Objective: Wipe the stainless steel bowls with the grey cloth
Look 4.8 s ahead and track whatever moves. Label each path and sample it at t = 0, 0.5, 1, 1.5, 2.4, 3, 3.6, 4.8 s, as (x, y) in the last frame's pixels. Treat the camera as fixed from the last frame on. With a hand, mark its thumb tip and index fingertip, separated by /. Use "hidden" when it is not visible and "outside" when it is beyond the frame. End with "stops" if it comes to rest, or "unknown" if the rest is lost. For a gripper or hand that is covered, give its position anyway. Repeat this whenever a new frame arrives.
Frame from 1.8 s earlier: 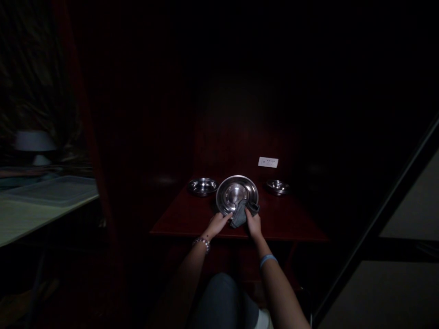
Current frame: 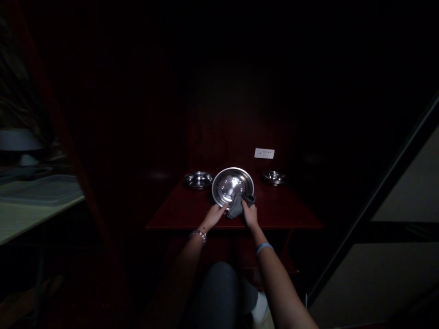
left hand: (228, 204)/(230, 206) (228, 205)/(230, 206) (228, 205)/(230, 207) (228, 205)/(230, 207) (228, 204)/(231, 207) (215, 195)/(219, 193) (229, 203)/(226, 197) (230, 206)/(229, 206)

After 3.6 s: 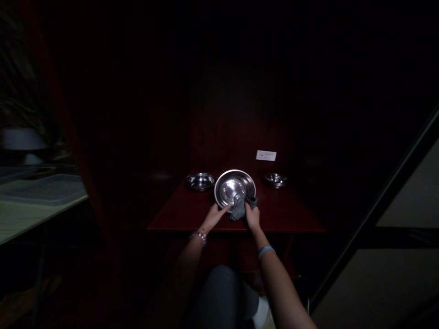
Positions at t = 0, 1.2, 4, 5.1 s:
left hand: (230, 205)/(228, 199) (232, 208)/(231, 208) (220, 199)/(224, 201) (226, 203)/(225, 196)

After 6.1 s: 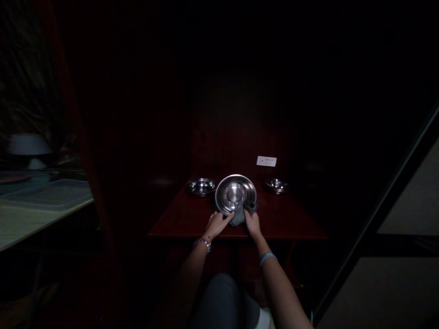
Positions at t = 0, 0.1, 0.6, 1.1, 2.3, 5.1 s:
left hand: (233, 214)/(231, 211) (232, 214)/(231, 212) (216, 201)/(220, 201) unknown

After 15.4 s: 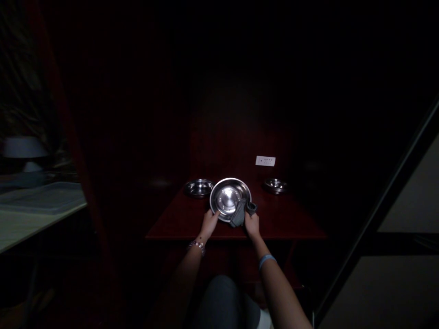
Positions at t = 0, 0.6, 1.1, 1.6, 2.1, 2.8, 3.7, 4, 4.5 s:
grey cloth: (241, 212) (241, 212) (241, 214) (241, 213) (241, 213) (241, 211) (246, 211) (246, 212) (235, 224)
right hand: (246, 210)/(242, 213) (246, 209)/(242, 215) (245, 209)/(242, 211) (246, 209)/(242, 213) (245, 209)/(242, 210) (245, 208)/(244, 209) (245, 215)/(245, 210) (245, 219)/(240, 209) (229, 230)/(227, 219)

